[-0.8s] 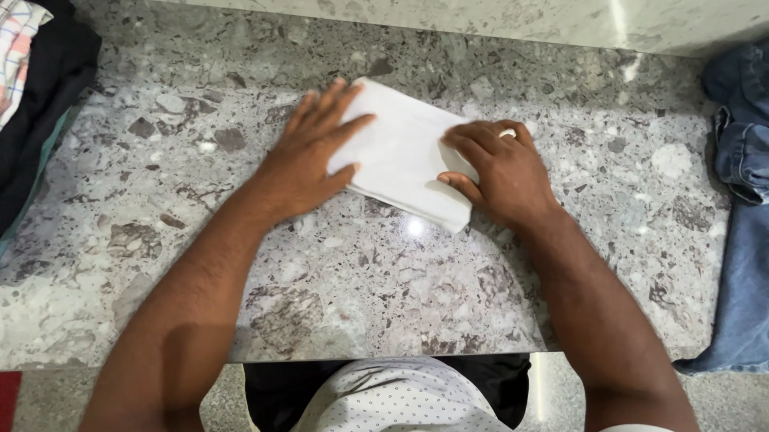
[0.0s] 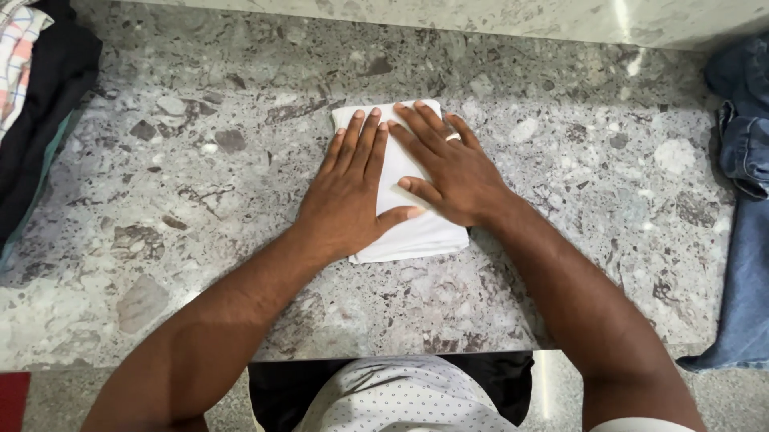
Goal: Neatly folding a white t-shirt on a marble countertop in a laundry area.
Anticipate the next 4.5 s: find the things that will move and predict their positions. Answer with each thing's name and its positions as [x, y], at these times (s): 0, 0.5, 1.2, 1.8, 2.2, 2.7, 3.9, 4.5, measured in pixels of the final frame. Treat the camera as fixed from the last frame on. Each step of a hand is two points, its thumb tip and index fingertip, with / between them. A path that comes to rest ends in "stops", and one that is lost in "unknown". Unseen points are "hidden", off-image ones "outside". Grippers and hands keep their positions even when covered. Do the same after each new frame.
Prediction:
folded white t-shirt: [399, 182] [416, 143] [416, 131] [399, 160] [401, 174] [412, 184] [398, 180] [415, 181]
left hand: [413, 209]/[378, 125] [368, 178]/[335, 96] [401, 143]/[379, 85] [364, 113]/[321, 52] [400, 187]/[373, 133] [418, 215]/[380, 152] [385, 165]/[371, 94] [395, 167]/[404, 119]
right hand: [400, 182]/[394, 124] [437, 170]/[483, 120] [408, 155]/[431, 91] [444, 188]/[469, 162] [411, 227]/[420, 204] [400, 236]/[368, 143] [443, 163]/[463, 88] [418, 354]/[362, 269]

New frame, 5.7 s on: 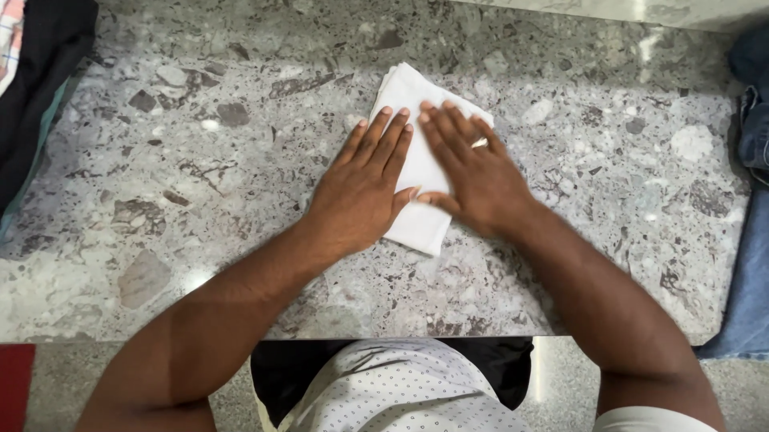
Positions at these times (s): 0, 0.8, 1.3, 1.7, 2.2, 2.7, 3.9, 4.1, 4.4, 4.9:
folded white t-shirt: [418, 162] [422, 125] [426, 142] [423, 140] [424, 150] [429, 149] [434, 124] [379, 120] [200, 154] outside
left hand: [417, 188]/[403, 127] [404, 154]/[401, 131] [350, 117]/[304, 54] [414, 150]/[405, 94] [404, 192]/[348, 101] [421, 188]/[400, 109] [380, 161]/[385, 116] [341, 170]/[316, 93] [200, 234]/[93, 170] outside
right hand: [417, 200]/[427, 118] [456, 184]/[455, 110] [498, 101]/[524, 62] [419, 134]/[423, 84] [448, 150]/[493, 76] [438, 155]/[475, 76] [496, 103]/[516, 48] [445, 114]/[483, 24] [288, 108]/outside outside

